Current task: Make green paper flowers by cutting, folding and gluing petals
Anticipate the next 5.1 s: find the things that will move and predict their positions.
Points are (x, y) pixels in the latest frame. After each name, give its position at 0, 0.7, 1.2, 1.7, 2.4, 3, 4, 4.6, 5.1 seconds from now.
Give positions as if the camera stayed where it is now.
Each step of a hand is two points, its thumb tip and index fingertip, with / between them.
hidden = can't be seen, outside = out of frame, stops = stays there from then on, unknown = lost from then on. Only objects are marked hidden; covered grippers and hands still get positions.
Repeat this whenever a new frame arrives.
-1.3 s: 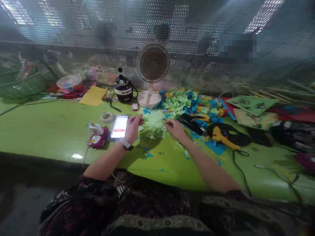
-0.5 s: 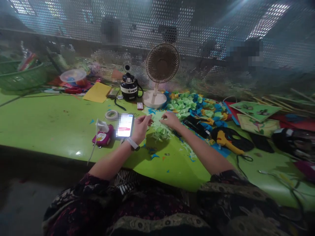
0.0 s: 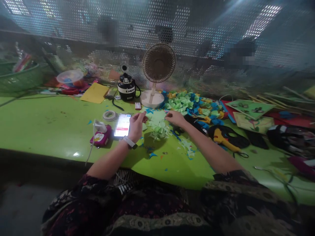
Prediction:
black-handled scissors: (176, 131) (176, 131) (176, 131) (176, 129) (176, 127) (177, 128) (168, 130) stops
folded light green paper piece: (156, 119) (151, 116) (146, 118) (158, 119) (157, 118) (159, 120) stops
left hand: (146, 112)/(144, 119) (143, 110)/(142, 117) (143, 110)/(141, 118) (156, 116)/(156, 121) (158, 121)/(153, 124) (160, 125)/(154, 126) (159, 120)/(153, 124) (159, 120)/(157, 121) (160, 121)/(158, 123)
right hand: (165, 118)/(166, 118) (157, 118)/(157, 117) (146, 124)/(146, 126) (164, 117)/(159, 115) (178, 131)/(180, 130) (179, 135)/(182, 135) (165, 135)/(168, 136) (164, 137)/(169, 136) (163, 137)/(168, 136)

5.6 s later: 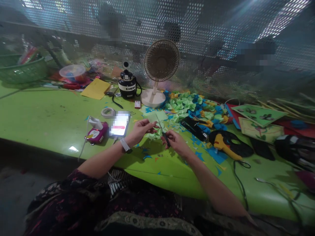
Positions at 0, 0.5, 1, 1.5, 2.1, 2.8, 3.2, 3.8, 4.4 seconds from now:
black-handled scissors: (164, 134) (164, 134) (164, 134) (163, 134) (163, 134) (163, 134) (163, 134) (161, 138) (177, 130)
folded light green paper piece: (155, 124) (155, 124) (154, 124) (153, 122) (154, 122) (154, 123) (154, 124) (150, 128) (143, 125)
left hand: (157, 123)/(155, 126) (157, 123)/(155, 126) (157, 122)/(155, 126) (154, 118)/(149, 124) (154, 120)/(150, 125) (156, 121)/(151, 126) (156, 121)/(154, 124) (152, 120)/(155, 120) (147, 117)/(146, 114)
right hand: (158, 139)/(165, 138) (159, 138)/(166, 139) (159, 138)/(166, 139) (159, 138)/(165, 140) (159, 138)/(165, 140) (159, 138)/(165, 140) (158, 138)/(165, 140) (154, 140)/(162, 142) (171, 128)/(177, 132)

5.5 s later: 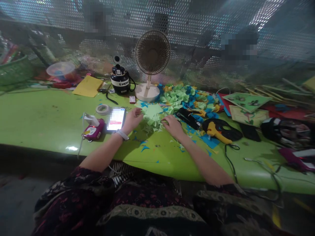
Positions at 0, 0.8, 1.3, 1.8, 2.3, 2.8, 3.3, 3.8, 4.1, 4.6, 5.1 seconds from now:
dark blue pen: hidden hidden hidden hidden hidden hidden (170, 119) (168, 124) (172, 121) (168, 127) (170, 124)
small light green paper flower: hidden hidden (158, 121) (156, 126) (157, 127) (157, 125) (157, 129) (156, 131) (156, 132) (158, 124) (161, 125)
left hand: (142, 115)/(142, 110) (146, 116)/(147, 110) (158, 127)/(159, 118) (158, 128)/(156, 126) (159, 128)/(154, 129) (158, 126)/(156, 127) (157, 131)/(159, 132) (159, 135)/(160, 136) (160, 139)/(160, 135) (156, 121)/(160, 125) (162, 127)/(161, 130)
right hand: (163, 122)/(161, 122) (163, 118)/(162, 119) (159, 121)/(161, 121) (157, 125)/(159, 124) (172, 114)/(173, 114) (170, 129)/(168, 127) (166, 120)/(167, 122) (156, 126)/(159, 126) (161, 119)/(165, 121) (160, 125)/(159, 125) (161, 122)/(162, 126)

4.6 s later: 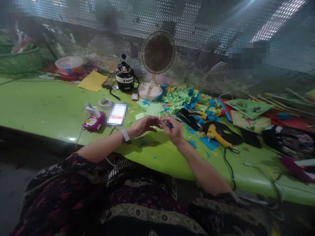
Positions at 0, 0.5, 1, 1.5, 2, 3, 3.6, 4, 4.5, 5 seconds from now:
dark blue pen: (168, 124) (171, 121) (175, 118) (177, 118) (167, 122) (167, 123) (166, 123) stops
left hand: (157, 118)/(161, 121) (162, 123)/(161, 127) (162, 125)/(162, 128) (162, 125)/(162, 126) (158, 117)/(157, 118) (159, 120)/(159, 121) (159, 117)/(155, 120) (158, 116)/(156, 118) (157, 115)/(155, 116) (156, 115)/(155, 116)
right hand: (160, 122)/(160, 122) (161, 117)/(162, 122) (164, 115)/(168, 118) (167, 113)/(171, 118) (160, 117)/(166, 127) (160, 120)/(164, 128) (160, 122)/(158, 123) (157, 123)/(157, 125) (160, 121)/(156, 119) (159, 121)/(156, 120)

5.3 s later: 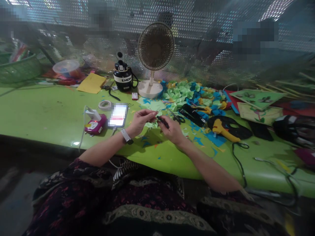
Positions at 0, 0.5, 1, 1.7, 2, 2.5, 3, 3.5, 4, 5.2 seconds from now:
dark blue pen: (164, 122) (164, 122) (164, 122) (165, 121) (164, 121) (165, 122) (165, 121) (167, 116) (165, 123) (168, 116)
small light green paper flower: (157, 117) (158, 116) (158, 116) (157, 118) (157, 118) (157, 117) (149, 106) (158, 119) (158, 120) (159, 118)
left hand: (157, 113)/(153, 115) (157, 114)/(155, 113) (157, 114)/(153, 116) (158, 114)/(156, 115) (157, 114)/(153, 116) (157, 114)/(156, 114) (149, 105)/(147, 105) (159, 117)/(155, 121) (158, 115)/(154, 122) (158, 116)/(157, 117)
right hand: (158, 123)/(156, 119) (159, 121)/(156, 121) (159, 121)/(154, 119) (160, 121)/(157, 117) (157, 123)/(157, 118) (159, 121)/(156, 118) (160, 120)/(159, 120) (163, 118)/(162, 119) (158, 127)/(159, 129) (165, 115)/(163, 123)

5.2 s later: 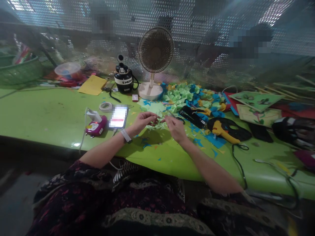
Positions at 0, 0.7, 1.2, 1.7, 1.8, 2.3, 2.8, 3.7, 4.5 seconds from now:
dark blue pen: (168, 118) (169, 123) (168, 124) (169, 124) (170, 124) (169, 124) (165, 123) stops
right hand: (165, 117)/(163, 124) (163, 120)/(166, 128) (162, 121)/(163, 129) (162, 121)/(166, 129) (162, 120)/(167, 129) (161, 121)/(164, 130) (160, 122)/(159, 129) (160, 123)/(156, 122) (157, 125)/(156, 121)

